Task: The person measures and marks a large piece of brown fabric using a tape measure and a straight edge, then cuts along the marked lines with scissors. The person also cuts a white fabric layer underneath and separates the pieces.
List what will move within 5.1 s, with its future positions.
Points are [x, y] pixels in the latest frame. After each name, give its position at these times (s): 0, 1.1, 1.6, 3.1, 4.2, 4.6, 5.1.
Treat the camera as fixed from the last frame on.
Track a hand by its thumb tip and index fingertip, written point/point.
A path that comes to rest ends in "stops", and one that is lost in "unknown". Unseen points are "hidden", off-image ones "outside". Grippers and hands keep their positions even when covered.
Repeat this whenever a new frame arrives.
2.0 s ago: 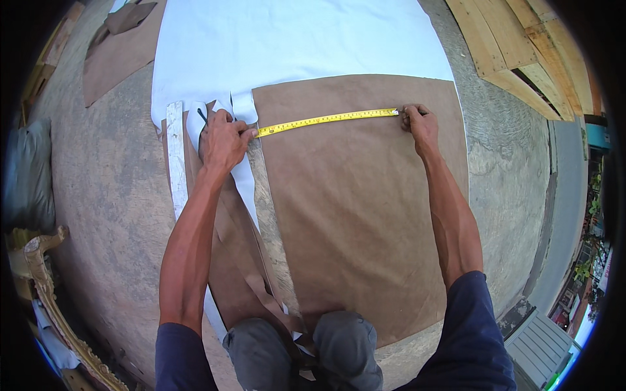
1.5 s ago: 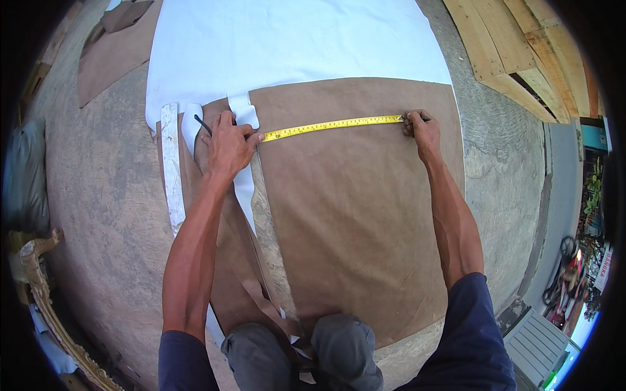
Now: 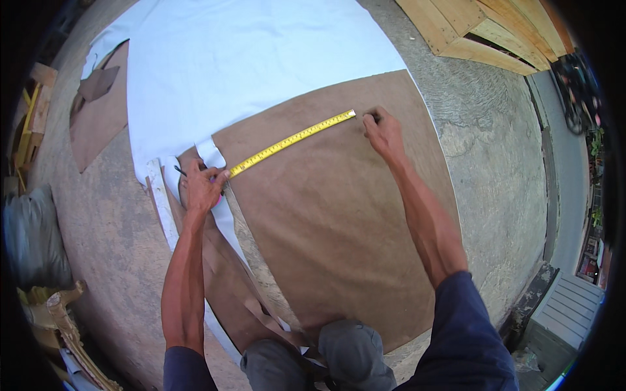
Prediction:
pink tape measure: [221, 182] [248, 385] hidden [328, 381] [350, 351] stops
long metal straight edge: [168, 227] [168, 227] [168, 227] [256, 265] [358, 247] [356, 240] [357, 245]
black-handled scissors: hidden hidden [338, 372] [432, 345] stops
left hand: [226, 174]/[218, 173] [236, 372]/[230, 368] [317, 367]/[316, 353] [320, 350]/[319, 347] [369, 282]/[358, 266] [367, 272]/[352, 250] [366, 273]/[351, 253]
right hand: [366, 115]/[368, 118] [405, 348]/[404, 342] [351, 365]/[355, 355] [362, 376]/[355, 361] [387, 341]/[385, 336] [387, 338]/[387, 333] [389, 340]/[394, 336]

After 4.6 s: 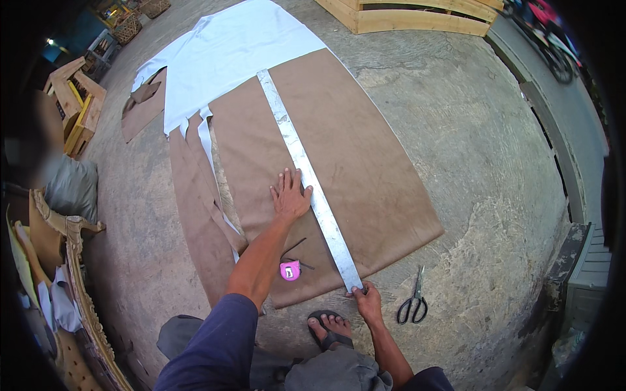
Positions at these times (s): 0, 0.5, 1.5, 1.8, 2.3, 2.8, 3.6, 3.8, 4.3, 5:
pink tape measure: [290, 270] [290, 270] [290, 270] [290, 270] [290, 270] [290, 270] [283, 281] [282, 289] [303, 294] [256, 303]
long metal straight edge: [304, 168] [302, 168] [304, 183] [302, 183] [303, 181] [297, 162] [303, 172] [300, 177] [318, 181] [318, 181]
dark marking pen: hidden hidden hidden hidden hidden hidden [384, 259] [344, 260] [328, 284] [373, 261]
left hand: [310, 188]/[296, 170] [309, 190]/[296, 172] [306, 187]/[291, 169] [304, 187]/[290, 170] [311, 186]/[292, 167] [315, 188]/[297, 168] [296, 283]/[288, 266] [290, 289]/[282, 274] [310, 288]/[302, 269] [263, 302]/[260, 301]
right hand: [355, 288]/[358, 285] [356, 288]/[364, 286] [346, 291]/[354, 291] [343, 291]/[351, 291] [345, 291]/[358, 290] [349, 290]/[362, 289] [367, 260]/[380, 261] [337, 261]/[353, 249] [321, 283]/[325, 275] [365, 262]/[373, 255]

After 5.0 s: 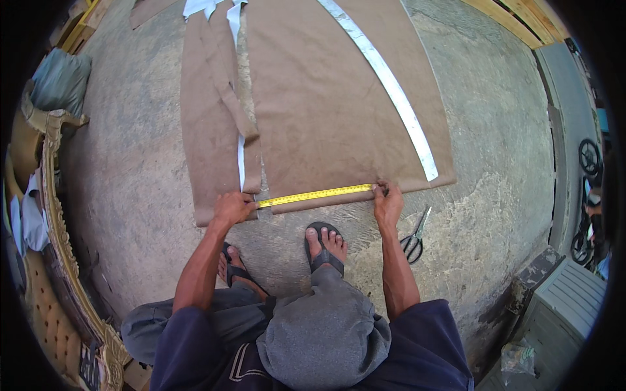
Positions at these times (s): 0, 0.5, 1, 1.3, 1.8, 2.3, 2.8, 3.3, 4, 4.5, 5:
pink tape measure: [248, 205] [252, 206] [252, 206] [251, 207] [251, 207] [250, 207] [238, 202] [240, 206] [239, 208] [235, 209] [235, 211]
long metal straight edge: [385, 74] [385, 74] [385, 74] [385, 74] [385, 74] [385, 74] [372, 51] [363, 55] [350, 61] [349, 69] [358, 63]
dark marking pen: [382, 188] [385, 186] [384, 188] [385, 187] [385, 186] [383, 187] [420, 155] hidden hidden [360, 167] [364, 164]
left hand: [255, 207]/[250, 206] [261, 206]/[254, 205] [259, 207]/[253, 206] [259, 206]/[253, 205] [258, 206]/[252, 204] [257, 206]/[252, 204] [248, 189]/[247, 195] [249, 196]/[247, 198] [245, 196]/[244, 201] stops
right hand: [374, 186]/[384, 182] [376, 185]/[383, 184] [377, 186]/[382, 184] [376, 185]/[381, 184] [376, 185]/[381, 183] [375, 184]/[380, 183] [410, 159]/[424, 150] [393, 163]/[408, 156] [357, 165]/[373, 149] [346, 166]/[364, 154] [352, 163]/[369, 148]

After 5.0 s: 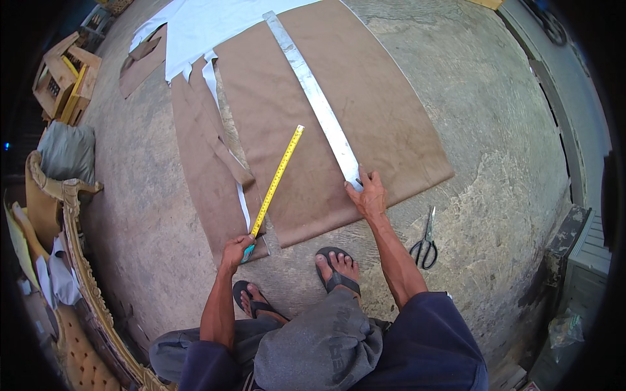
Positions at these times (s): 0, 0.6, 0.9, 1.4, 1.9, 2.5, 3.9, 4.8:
pink tape measure: [246, 251] [248, 250] [248, 250] [247, 251] [247, 250] [247, 251] [227, 220] [227, 220]
long metal straight edge: [314, 93] [315, 91] [314, 91] [320, 99] [323, 111] [324, 109] [307, 90] [315, 89]
dark marking pen: [359, 183] [353, 186] [353, 187] [360, 189] [365, 218] [368, 216] hidden [331, 96]
left hand: [252, 236]/[255, 243] [253, 238]/[254, 243] [253, 238]/[254, 244] [252, 237]/[253, 244] [251, 236]/[253, 243] [249, 237]/[252, 243] [320, 103]/[310, 86] [321, 102]/[312, 86]
right hand: [347, 185]/[360, 166] [344, 188]/[357, 169] [344, 190]/[357, 171] [347, 193]/[366, 175] [355, 218]/[373, 208] [359, 212]/[373, 204] [376, 139]/[375, 144] [332, 101]/[334, 100]

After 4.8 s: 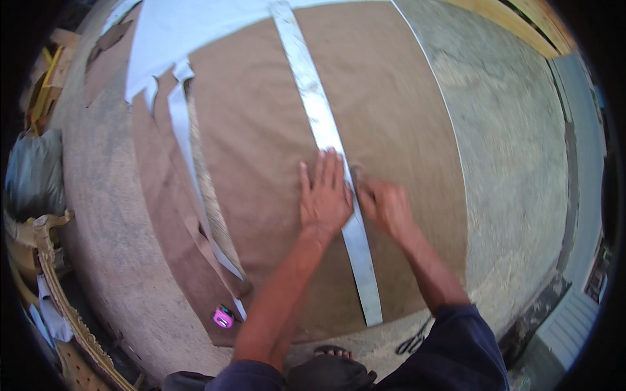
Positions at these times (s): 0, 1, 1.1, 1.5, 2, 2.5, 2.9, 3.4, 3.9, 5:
long metal straight edge: [330, 147] [330, 147] [330, 147] [330, 147] [330, 147] [330, 147] [330, 147] [347, 193] [390, 152] [407, 199]
black-handled scissors: [417, 337] [417, 337] [417, 337] [417, 337] [417, 337] [417, 337] [417, 337] [417, 337] [417, 337] [389, 354]
dark marking pen: [363, 181] [290, 47] [283, 27] [308, 68] [361, 173] [379, 226] [388, 258] [395, 286] [448, 240] [457, 248]
left hand: [346, 184]/[337, 154] [354, 182]/[342, 151] [356, 185]/[345, 154] [357, 186]/[345, 156] [353, 175]/[345, 148] [355, 155]/[347, 148] [360, 150]/[353, 142] [353, 210]/[341, 176] [341, 320]/[352, 319] [361, 311]/[360, 308]
right hand: [363, 191]/[365, 188] [293, 52]/[297, 49] [284, 28]/[291, 31] [279, 35]/[286, 37] [369, 192]/[380, 199] [304, 189]/[312, 182] [327, 214]/[328, 214] [376, 308]/[388, 298] [428, 262]/[441, 248] [385, 349]/[394, 339]

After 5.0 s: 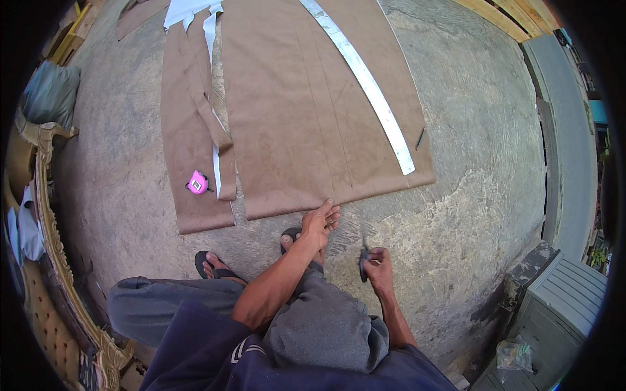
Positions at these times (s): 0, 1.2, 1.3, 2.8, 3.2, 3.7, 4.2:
black-handled scissors: [365, 257] [341, 226] [342, 227] [328, 166] [321, 151] [315, 136] [310, 116]
left hand: [332, 199]/[331, 203] [328, 204]/[330, 208] [328, 204]/[330, 207] [332, 206]/[335, 210] [334, 207]/[337, 212] stops
right hand: [360, 258]/[370, 253] [333, 233]/[339, 236] [332, 231]/[339, 234] [326, 176]/[331, 186] [324, 159]/[331, 172] [320, 139]/[326, 153] [317, 120]/[323, 135]

